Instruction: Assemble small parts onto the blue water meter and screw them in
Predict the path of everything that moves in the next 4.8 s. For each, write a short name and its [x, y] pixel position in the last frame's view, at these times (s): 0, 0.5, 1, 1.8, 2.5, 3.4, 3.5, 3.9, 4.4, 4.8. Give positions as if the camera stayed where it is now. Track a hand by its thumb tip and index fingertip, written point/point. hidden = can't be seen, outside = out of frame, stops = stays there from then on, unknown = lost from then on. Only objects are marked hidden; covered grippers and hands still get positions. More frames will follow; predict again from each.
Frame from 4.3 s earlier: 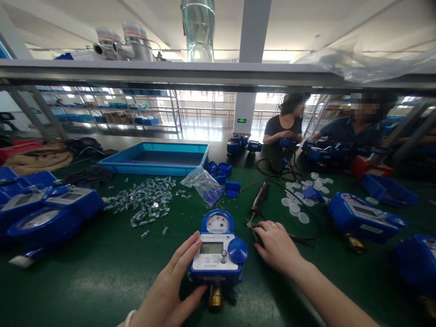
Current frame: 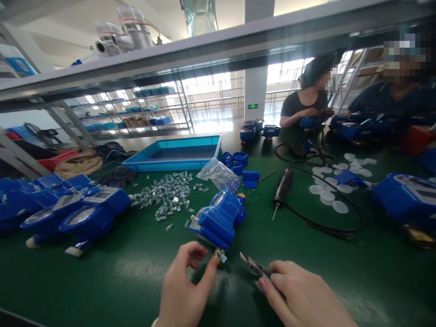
black-handled cutting pliers: [257, 269] [242, 263] [250, 272] [272, 259] stops
black tweezers: [337, 235] [337, 235] [337, 235] [337, 235] [324, 227] [239, 219] [238, 218] [235, 216] [235, 210] [229, 209]
small blue-green seal part: [222, 258] [223, 257] [220, 257] [174, 222] hidden hidden hidden hidden hidden hidden
left hand: [212, 254]/[202, 245] [224, 260]/[221, 252] [219, 260]/[219, 253] [177, 218]/[172, 208] [202, 221]/[198, 199] [222, 249]/[222, 220] [220, 248]/[222, 221] [217, 244]/[219, 219] [218, 246]/[216, 216] [218, 246]/[216, 215]
right hand: [265, 274]/[266, 297] [246, 269]/[254, 295] [256, 273]/[264, 297] [216, 239]/[209, 214] [321, 228]/[316, 227] [226, 226]/[232, 228] unknown

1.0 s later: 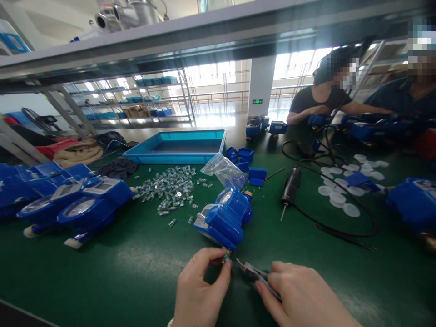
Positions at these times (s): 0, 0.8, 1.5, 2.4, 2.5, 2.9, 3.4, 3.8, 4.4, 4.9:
blue water meter: [224, 219] [224, 216] [226, 219] [232, 214] [231, 214] [230, 213] stops
black-handled cutting pliers: [255, 273] [277, 261] stops
black tweezers: [345, 240] [345, 240] [337, 231] [250, 221] [249, 220] [246, 217] [246, 211] [239, 210] [237, 217] [247, 215]
small blue-green seal part: [226, 258] [179, 220] hidden hidden hidden hidden hidden hidden hidden hidden
left hand: [226, 262]/[225, 255] [181, 216]/[175, 204] [208, 221]/[205, 197] [230, 251]/[230, 220] [227, 249]/[230, 221] [225, 245]/[227, 219] [225, 248]/[224, 215] [226, 248]/[224, 215] [226, 249]/[220, 212] [224, 246]/[222, 218]
right hand: [264, 277]/[272, 302] [225, 241]/[217, 213] [333, 233]/[327, 230] [236, 228]/[242, 230] unknown

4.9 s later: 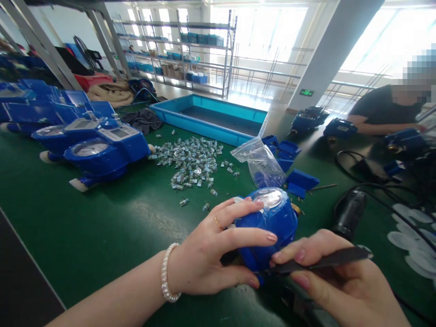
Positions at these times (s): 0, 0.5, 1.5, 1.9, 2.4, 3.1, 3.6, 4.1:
black tweezers: [320, 261] [344, 192] [306, 176] [314, 183] [316, 185] [315, 190] [319, 181] [322, 186]
left hand: [257, 283]/[269, 242] [245, 274]/[259, 279] [263, 177]/[249, 190] [270, 207]/[273, 212] [283, 212]/[273, 214] [280, 215]/[269, 210] [272, 209]/[272, 203] [282, 215]/[275, 206]
right hand: [297, 269]/[310, 265] [322, 199]/[324, 190] [291, 182]/[291, 183] [296, 192]/[294, 191] [306, 189]/[311, 183] [316, 189]/[316, 186] [310, 186]/[312, 182] [306, 192]/[308, 187]

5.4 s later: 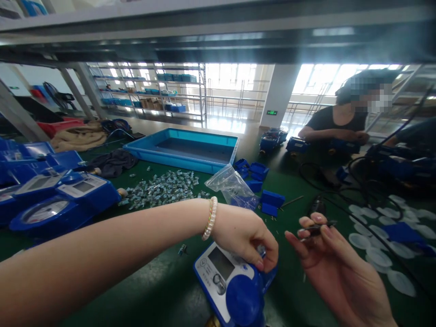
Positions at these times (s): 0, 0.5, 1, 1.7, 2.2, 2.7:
blue water meter: [233, 280] [255, 280] [272, 296] [266, 292] [256, 279] [259, 280]
black tweezers: [317, 230] [322, 249] [328, 272] [312, 273] [290, 259] [290, 260]
left hand: [261, 271]/[264, 274] [226, 215]/[225, 212] [264, 293]/[256, 254] [248, 289]/[250, 258] [241, 273]/[243, 256] [244, 278]/[244, 253]
right hand: [322, 225]/[321, 219] outside [304, 270]/[312, 261] [290, 274]/[297, 270] [267, 260]/[269, 258] [270, 261]/[274, 259]

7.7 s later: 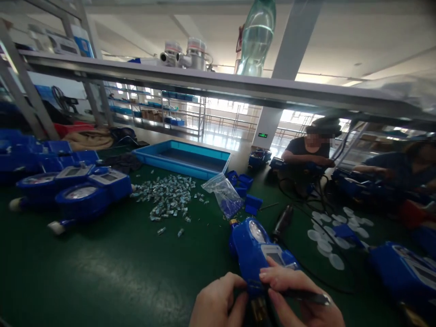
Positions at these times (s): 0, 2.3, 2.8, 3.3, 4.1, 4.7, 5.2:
blue water meter: [262, 259] [262, 247] [262, 247] [262, 247] [249, 260] [249, 273] [250, 274]
black tweezers: [296, 293] hidden [351, 257] [347, 268] [340, 289] hidden hidden
black electric screwdriver: [283, 223] [283, 223] [283, 223] [283, 223] [335, 203] [397, 261] [434, 298]
left hand: [237, 295]/[244, 291] [235, 178]/[230, 185] [236, 175]/[234, 184] [255, 195]/[253, 194] [250, 233]/[254, 228] [251, 230]/[257, 232] [246, 227]/[255, 231]

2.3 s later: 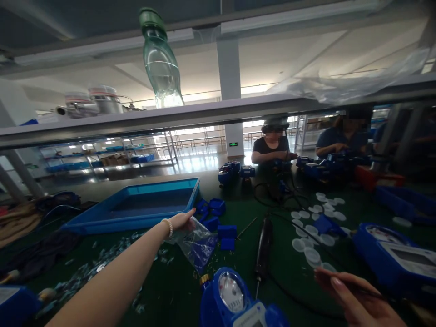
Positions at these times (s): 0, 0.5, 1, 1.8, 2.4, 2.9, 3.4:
blue water meter: [235, 304] [235, 304] [235, 304] outside outside outside outside
black tweezers: hidden [324, 300] [326, 326] outside hidden hidden hidden
black electric screwdriver: [264, 247] [264, 247] [264, 247] [284, 226] outside hidden hidden
left hand: [199, 211]/[196, 221] [197, 208]/[199, 219] [213, 235]/[214, 230] [208, 308]/[218, 289] [212, 298]/[223, 293] [205, 296]/[220, 294] [204, 296]/[217, 295]

